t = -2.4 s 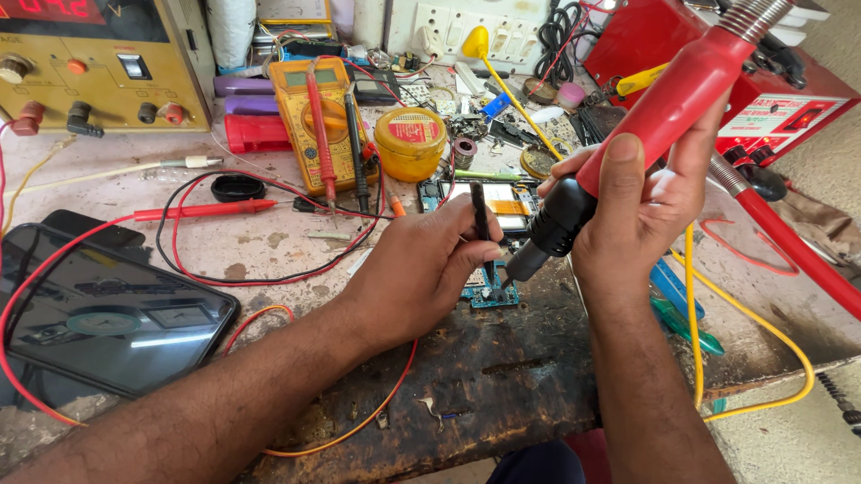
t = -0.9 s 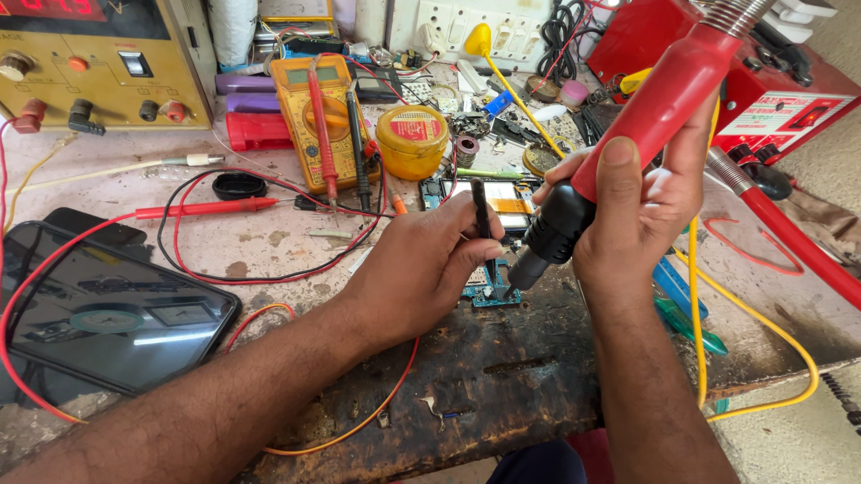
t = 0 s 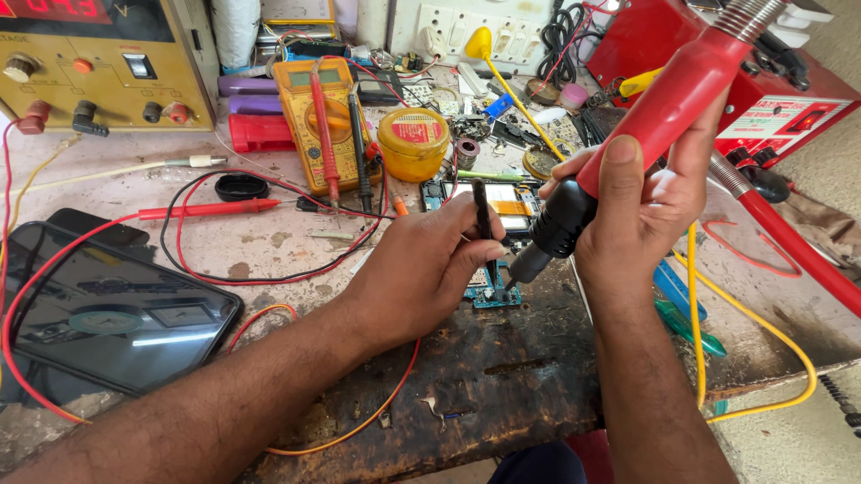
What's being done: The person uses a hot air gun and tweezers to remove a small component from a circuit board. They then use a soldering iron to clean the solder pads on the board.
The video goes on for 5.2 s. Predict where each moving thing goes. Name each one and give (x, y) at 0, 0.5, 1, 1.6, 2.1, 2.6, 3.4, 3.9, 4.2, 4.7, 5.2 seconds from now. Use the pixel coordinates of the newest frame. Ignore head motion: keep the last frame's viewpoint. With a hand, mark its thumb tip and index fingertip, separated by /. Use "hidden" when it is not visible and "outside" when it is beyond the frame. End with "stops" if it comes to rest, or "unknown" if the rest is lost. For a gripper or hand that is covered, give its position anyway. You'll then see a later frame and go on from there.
black tweezers: (484, 230) (484, 229) (485, 231) (486, 232) (487, 232) (484, 229) (479, 223) (480, 224) (480, 223) (475, 220) (472, 217)
left hand: (495, 248)/(489, 231) (495, 247)/(489, 230) (495, 248)/(489, 231) (498, 250)/(489, 233) (499, 251)/(490, 235) (492, 243)/(486, 228) (488, 237)/(484, 220) (493, 238)/(485, 222) (491, 237)/(484, 221) (485, 231)/(480, 219) (483, 224)/(476, 215)

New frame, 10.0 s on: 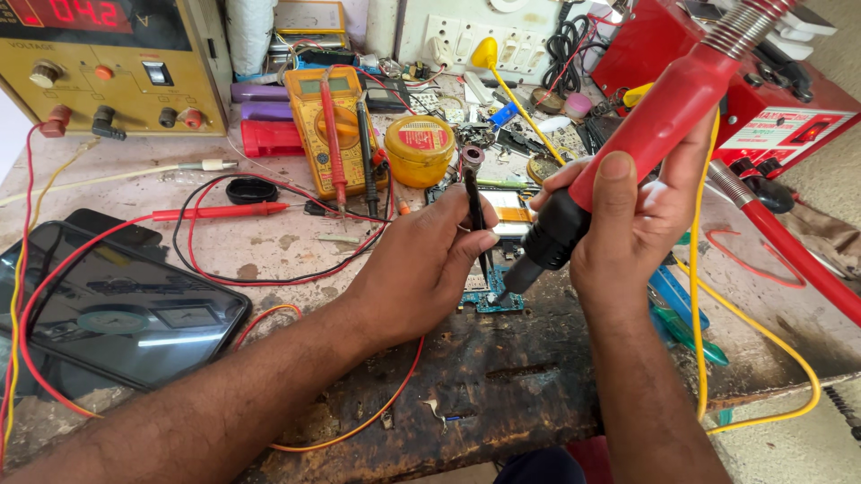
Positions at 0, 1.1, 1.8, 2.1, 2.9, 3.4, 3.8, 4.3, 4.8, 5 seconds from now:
red hot air gun handpiece: (640, 142) (660, 133) (656, 136) (658, 139) (648, 142) (646, 139) (647, 141) (645, 141) (657, 137) (660, 135)
right hand: (617, 157)/(698, 102) (631, 150)/(732, 109) (628, 149)/(724, 109) (632, 148)/(720, 103) (623, 155)/(711, 101) (629, 154)/(709, 104) (626, 156)/(708, 109) (623, 156)/(703, 108) (631, 149)/(723, 104) (631, 149)/(725, 100)

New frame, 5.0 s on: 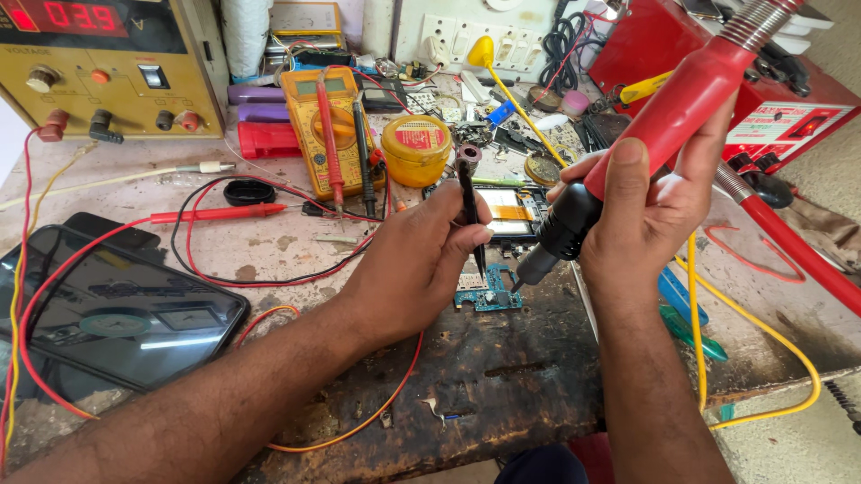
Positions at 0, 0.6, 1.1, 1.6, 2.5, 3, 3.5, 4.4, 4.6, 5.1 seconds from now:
red hot air gun handpiece: (655, 133) (644, 135) (636, 138) (641, 136) (645, 136) (642, 137) (650, 136) (655, 133) (657, 132) (645, 136)
black tweezers: (474, 222) (475, 225) (480, 230) (481, 233) stops
left hand: (484, 229)/(476, 217) (486, 234)/(478, 220) (489, 243)/(481, 230) (489, 245)/(482, 229) (491, 251)/(485, 235) stops
right hand: (626, 147)/(721, 98) (614, 154)/(711, 96) (614, 154)/(700, 97) (620, 154)/(706, 101) (618, 148)/(707, 99) (617, 151)/(702, 97) (627, 155)/(712, 99) (628, 155)/(714, 106) (632, 154)/(715, 109) (620, 154)/(712, 100)

